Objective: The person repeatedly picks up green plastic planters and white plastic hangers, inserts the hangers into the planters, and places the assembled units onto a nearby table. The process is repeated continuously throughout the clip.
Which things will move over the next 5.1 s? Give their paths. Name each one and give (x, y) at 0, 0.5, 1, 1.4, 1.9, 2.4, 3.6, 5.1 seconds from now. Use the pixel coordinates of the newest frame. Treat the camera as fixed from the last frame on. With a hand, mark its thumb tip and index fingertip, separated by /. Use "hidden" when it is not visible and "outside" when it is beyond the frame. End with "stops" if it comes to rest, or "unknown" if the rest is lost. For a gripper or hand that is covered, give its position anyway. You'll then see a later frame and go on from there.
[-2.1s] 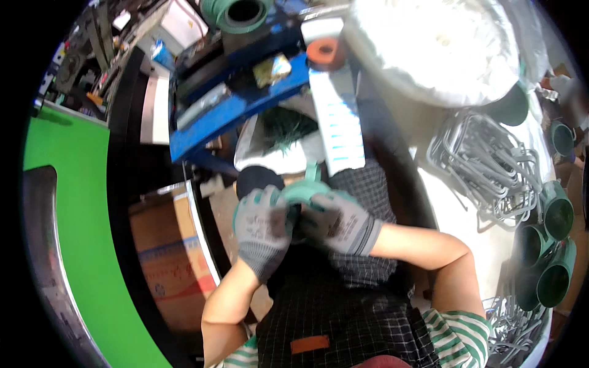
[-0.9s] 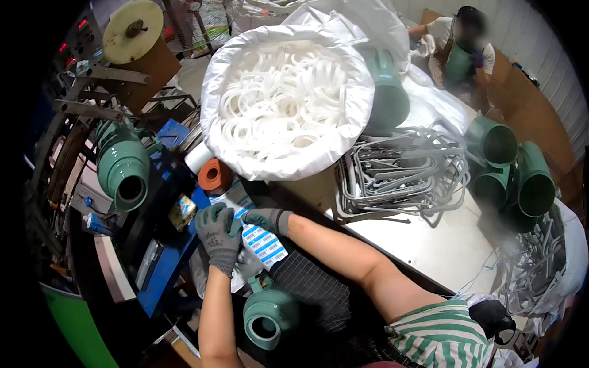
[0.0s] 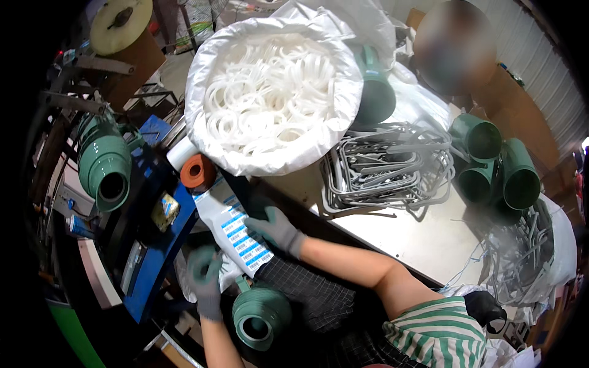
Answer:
green plastic flask-shaped body: (260, 316) (271, 305) (271, 302) (272, 302) (278, 282) (276, 160) (110, 152) (110, 152)
green plastic flask-shaped body: (104, 164) (104, 164) (104, 164) (104, 164) (104, 164) (127, 241) (260, 338) (274, 340)
small blue and white sticker: hidden hidden (214, 311) (224, 300) hidden hidden hidden hidden
left hand: (217, 261)/(212, 258) (306, 325)/(302, 325) (208, 318)/(210, 312) (223, 317)/(210, 317) (174, 272)/(149, 259) (204, 299)/(185, 291) (279, 359)/(268, 356) (290, 357)/(269, 358)
right hand: (245, 223)/(249, 214) (338, 305)/(320, 305) (352, 330)/(334, 277) (354, 330)/(337, 280) (388, 306)/(347, 253) (420, 223)/(389, 178) (141, 192)/(143, 206) (435, 138)/(438, 130)

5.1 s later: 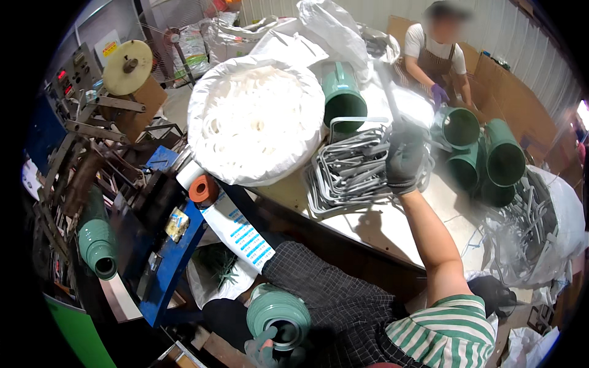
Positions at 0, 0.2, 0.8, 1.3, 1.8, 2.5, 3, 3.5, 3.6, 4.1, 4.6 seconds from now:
green plastic flask-shaped body: (278, 318) (275, 316) (277, 303) (319, 305) (319, 314) (296, 342) (293, 342) (292, 331) (310, 309) (492, 157) (475, 151)
grey-white U-shaped plastic hanger: (390, 97) (326, 180) (194, 285) (162, 271) (246, 249) (219, 290) (224, 297) (233, 319) (248, 294) hidden hidden
left hand: (293, 334)/(272, 333) (240, 335)/(202, 323) (208, 261)/(187, 242) (205, 258)/(205, 245) (248, 278)/(262, 279) (232, 342)/(236, 336) outside/(299, 366) (215, 343)/(189, 329) (210, 326)/(181, 314) (241, 292)/(243, 285) (282, 305)/(278, 303)
right hand: (400, 134)/(401, 127) (354, 215)/(351, 188) (273, 356)/(238, 346) (317, 321)/(292, 284) (355, 329)/(344, 283) (287, 294)/(275, 284) (277, 309)/(274, 297) (317, 279)/(302, 275) (355, 252)/(332, 251) (467, 137)/(465, 134) (361, 252)/(365, 233)

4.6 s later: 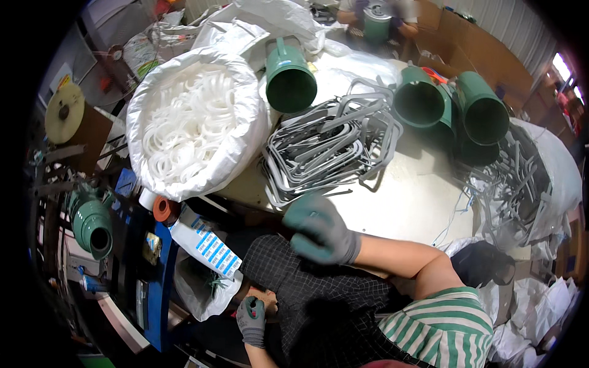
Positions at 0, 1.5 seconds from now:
left hand: (259, 302)/(255, 301) (288, 305)/(283, 300)
right hand: (298, 241)/(292, 224) (282, 299)/(269, 292)

